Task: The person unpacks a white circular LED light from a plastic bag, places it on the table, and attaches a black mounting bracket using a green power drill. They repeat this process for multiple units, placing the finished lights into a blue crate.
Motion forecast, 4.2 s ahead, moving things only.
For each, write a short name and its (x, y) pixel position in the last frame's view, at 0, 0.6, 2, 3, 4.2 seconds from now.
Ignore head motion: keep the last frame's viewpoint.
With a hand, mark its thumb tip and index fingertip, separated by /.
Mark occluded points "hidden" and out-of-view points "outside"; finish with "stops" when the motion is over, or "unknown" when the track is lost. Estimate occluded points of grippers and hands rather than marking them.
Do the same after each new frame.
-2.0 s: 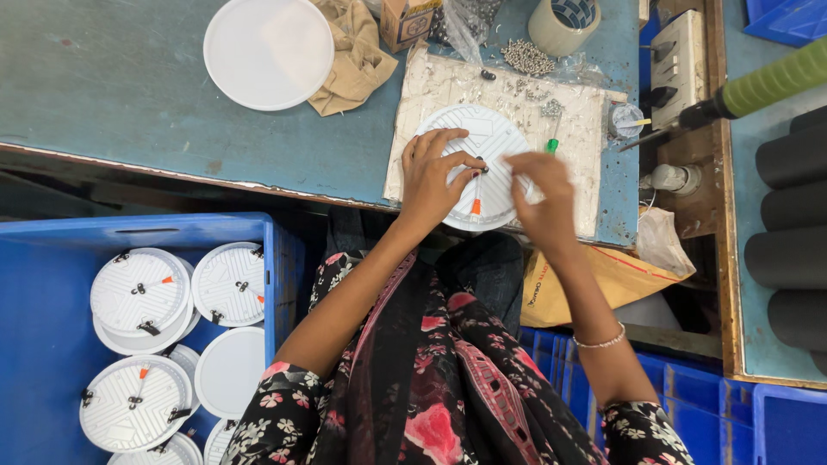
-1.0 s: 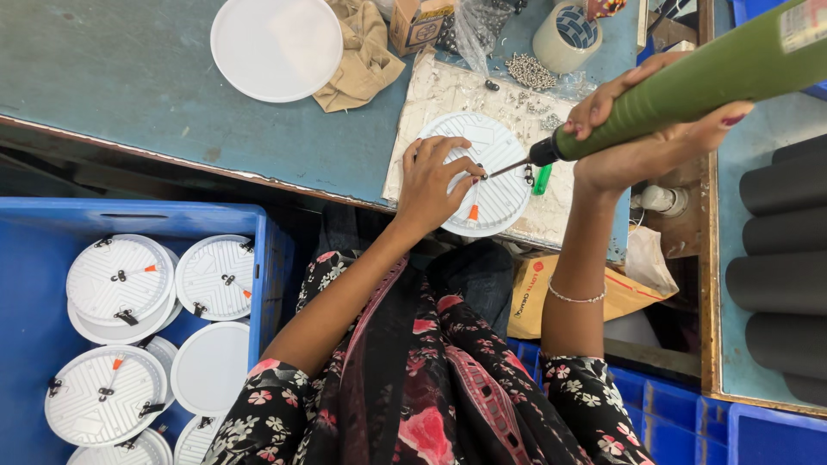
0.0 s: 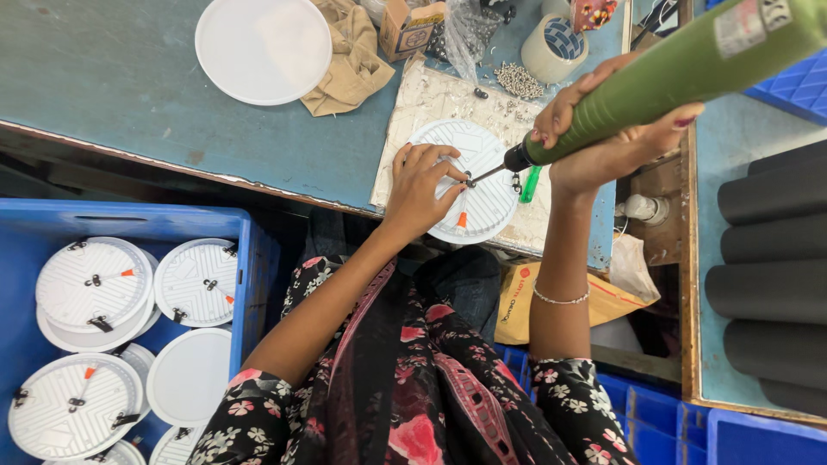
green electric screwdriver: (659, 80) (640, 85) (662, 94) (646, 89) (776, 114)
left hand: (462, 189)/(460, 181) (459, 191)/(459, 183) (428, 168)/(443, 155) (427, 165)/(443, 152) (482, 179)/(485, 177)
right hand: (699, 132)/(595, 94) (672, 136)/(572, 100) (709, 145)/(606, 100) (699, 148)/(602, 93) (697, 190)/(728, 195)

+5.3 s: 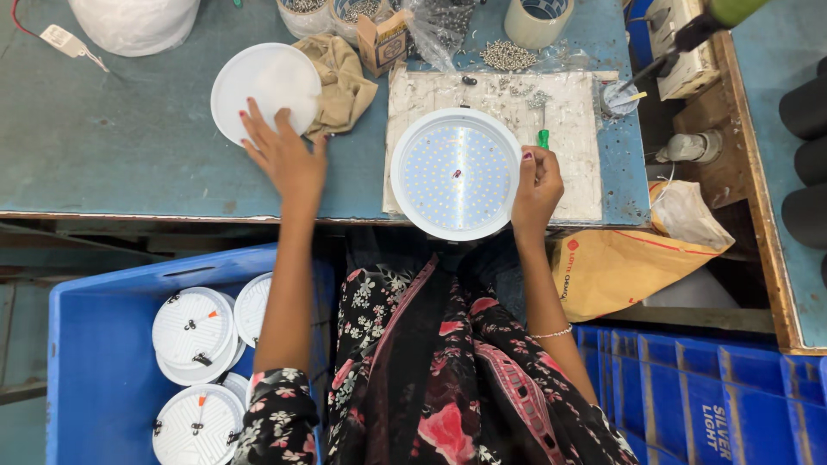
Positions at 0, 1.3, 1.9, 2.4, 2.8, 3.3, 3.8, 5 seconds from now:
white round LED light housing: (456, 174) (472, 164) (472, 164) (472, 164) (463, 165) (473, 182) (502, 185) (514, 177)
white round diffuser cover: (266, 94) (487, 246) (489, 255) (486, 246) (517, 239) (526, 259) (493, 244) (531, 195)
left hand: (324, 139)/(290, 114) (449, 262)/(430, 253) (468, 280)/(443, 273) (465, 270)/(472, 250) (445, 129)/(424, 95) (472, 144)/(447, 134) (453, 190)/(459, 179) (509, 218)/(516, 160)
right hand: (529, 155)/(524, 152) (529, 271)/(534, 253) (513, 270)/(523, 237) (519, 262)/(528, 238) (568, 265)/(577, 252) (571, 287)/(578, 272) (536, 270)/(537, 259) (519, 199)/(537, 182)

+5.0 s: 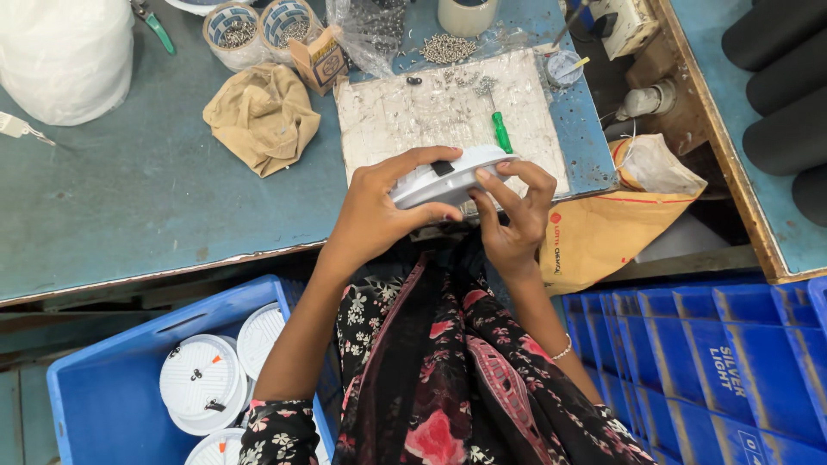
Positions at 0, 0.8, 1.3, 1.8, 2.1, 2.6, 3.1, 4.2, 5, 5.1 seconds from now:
white round LED light housing: (452, 173) (419, 176) (441, 195) (447, 216) (436, 218) (429, 220) stops
white round diffuser cover: (457, 191) (419, 175) (446, 213) (443, 235) (440, 240) (435, 242) (436, 251) (446, 256) (440, 254) (439, 253)
left hand: (456, 214)/(451, 156) (370, 165)/(359, 135) (437, 220)/(438, 173) (447, 234)/(445, 168) (448, 240)/(445, 175) (447, 241)/(434, 175) (439, 251)/(437, 211) (437, 255)/(453, 225) (444, 250)/(453, 221) (447, 252)/(453, 222)
right hand: (471, 191)/(480, 172) (484, 210)/(475, 192) (476, 212)/(478, 172) (466, 225)/(462, 191) (470, 194)/(459, 194) (459, 193)/(454, 197) (455, 194)/(458, 208) (456, 92)/(461, 90) (486, 237)/(476, 228) (480, 245)/(466, 233)

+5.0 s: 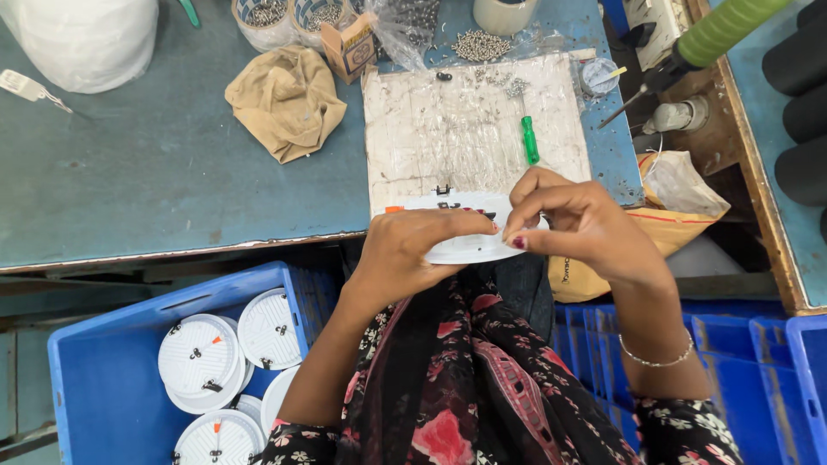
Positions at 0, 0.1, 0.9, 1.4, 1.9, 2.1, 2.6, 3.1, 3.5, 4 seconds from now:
white round LED light housing: (465, 227) (464, 227) (464, 223) (462, 224) (467, 224) (465, 225) (487, 220) stops
white round diffuser cover: (470, 258) (469, 258) (470, 250) (468, 250) (477, 248) (477, 246) (491, 242) (492, 239) (484, 238) (484, 239)
green electric screwdriver: (724, 28) (724, 28) (724, 28) (724, 28) (724, 28) (714, 14) outside (783, 253) (751, 237) (735, 242)
left hand: (474, 254)/(487, 226) (477, 257)/(488, 227) (483, 251)/(498, 210) (489, 251)/(499, 211) (483, 251)/(497, 216) (482, 248)/(493, 215) (483, 244)/(491, 216) (483, 241)/(495, 211) stops
right hand: (519, 245)/(510, 235) (512, 253)/(499, 239) (498, 243)/(511, 228) (498, 246)/(513, 229) (590, 131)/(600, 106) outside outside/(808, 23) outside outside (815, 261)/(825, 246)

